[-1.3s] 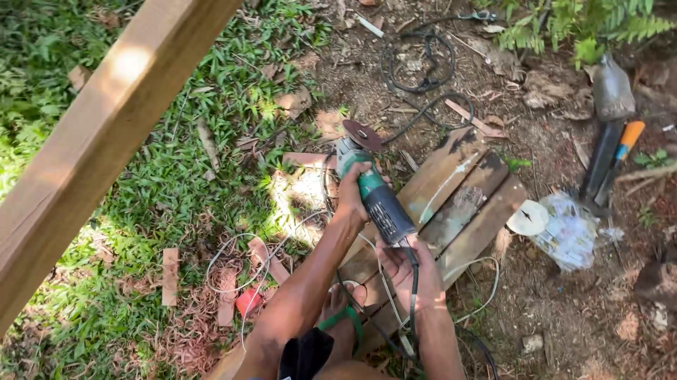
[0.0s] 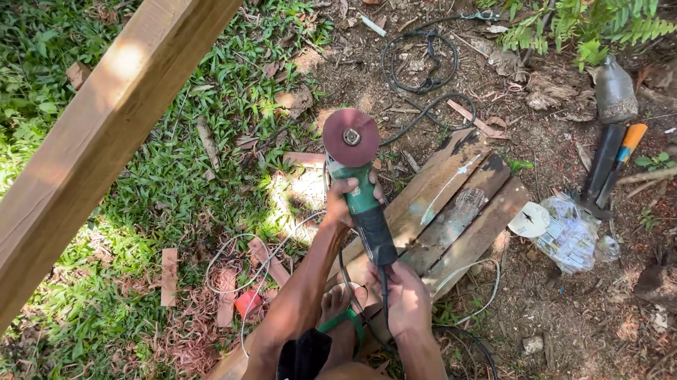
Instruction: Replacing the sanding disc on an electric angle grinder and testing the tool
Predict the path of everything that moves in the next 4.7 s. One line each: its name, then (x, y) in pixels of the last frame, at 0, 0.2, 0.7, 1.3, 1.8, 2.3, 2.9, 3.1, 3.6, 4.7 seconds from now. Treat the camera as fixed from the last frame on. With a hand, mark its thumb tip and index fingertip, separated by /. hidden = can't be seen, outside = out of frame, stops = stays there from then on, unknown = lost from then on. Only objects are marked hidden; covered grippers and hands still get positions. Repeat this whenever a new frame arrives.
green and black angle grinder with maroon sanding disc: (362, 195) (364, 199) (373, 221) (421, 252) (445, 275) (462, 308) (459, 317) (453, 311) (409, 259) (412, 259)
left hand: (353, 184)/(371, 172) (355, 188)/(372, 160) (360, 215)/(401, 187) (417, 191)/(422, 161) (441, 191)/(452, 176) (497, 302)/(519, 226) (484, 311)/(538, 257) (456, 313)/(512, 286) (373, 195)/(396, 188) (403, 227)/(394, 198)
right hand: (398, 268)/(386, 261) (401, 265)/(381, 261) (363, 291)/(401, 275) (421, 290)/(414, 276) (476, 336)/(429, 299) (440, 363)/(400, 318) (434, 340)/(410, 300) (446, 353)/(424, 308) (406, 310)/(421, 270) (394, 299)/(407, 278)

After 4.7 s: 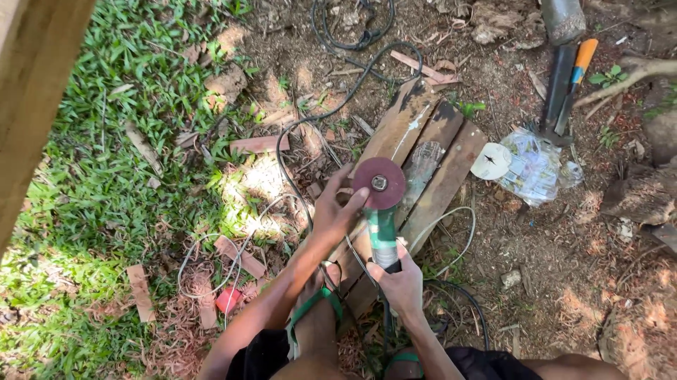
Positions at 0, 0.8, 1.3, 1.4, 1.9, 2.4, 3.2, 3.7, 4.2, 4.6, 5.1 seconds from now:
green and black angle grinder with maroon sanding disc: (382, 224) (391, 242) (396, 239) (395, 244) (392, 243) (394, 238) (393, 241) (392, 239) (389, 246) stops
left hand: (364, 194)/(351, 166) (401, 204)/(382, 185) (401, 184)/(385, 184) (412, 192)/(395, 175) (405, 199)/(394, 194) (402, 190)/(404, 186) (377, 201)/(375, 198) (360, 211)/(362, 210) (406, 240)/(378, 197) (401, 230)/(372, 205) (401, 242)/(381, 200)
right hand: (372, 267)/(383, 243) (402, 211)/(404, 216) (435, 205)/(413, 203) (402, 209)/(403, 210) (404, 216)/(405, 211) (370, 237)/(404, 222) (365, 239)/(397, 224) (371, 237)/(404, 225) (414, 190)/(411, 195) (423, 195)/(419, 200) (424, 183)/(413, 188)

